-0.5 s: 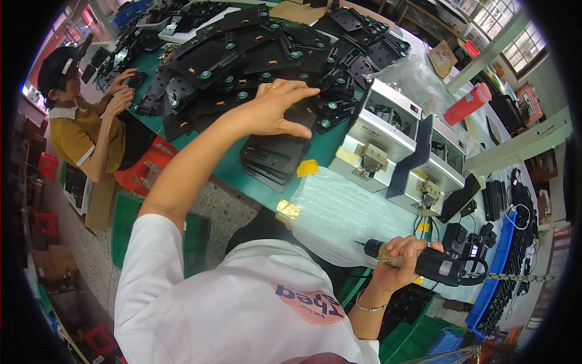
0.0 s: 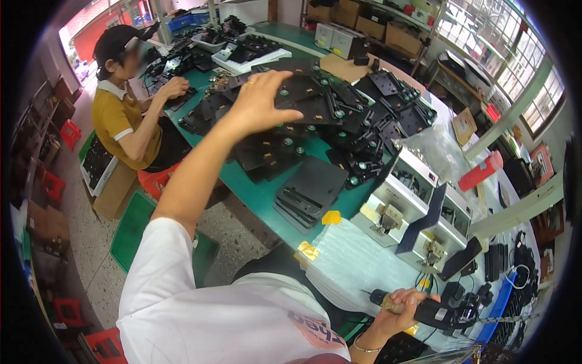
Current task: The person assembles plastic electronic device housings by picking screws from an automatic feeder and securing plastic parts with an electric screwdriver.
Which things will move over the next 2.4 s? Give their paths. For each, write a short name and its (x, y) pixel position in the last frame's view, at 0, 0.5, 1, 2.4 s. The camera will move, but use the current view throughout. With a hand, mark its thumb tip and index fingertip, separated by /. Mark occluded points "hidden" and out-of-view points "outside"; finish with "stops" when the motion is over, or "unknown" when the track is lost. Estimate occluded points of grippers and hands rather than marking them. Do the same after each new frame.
black electric screwdriver: (423, 310) (426, 307) (418, 305) (443, 246)
black plastic housing plate with green wheels: (268, 102) (269, 105) (270, 109) (349, 265)
left hand: (294, 115)/(289, 73) (237, 124)/(280, 82) (239, 122)/(288, 91) (334, 289)/(363, 250)
right hand: (414, 296)/(434, 291) (415, 292)/(435, 284) (409, 288)/(430, 282) (426, 225)/(458, 215)

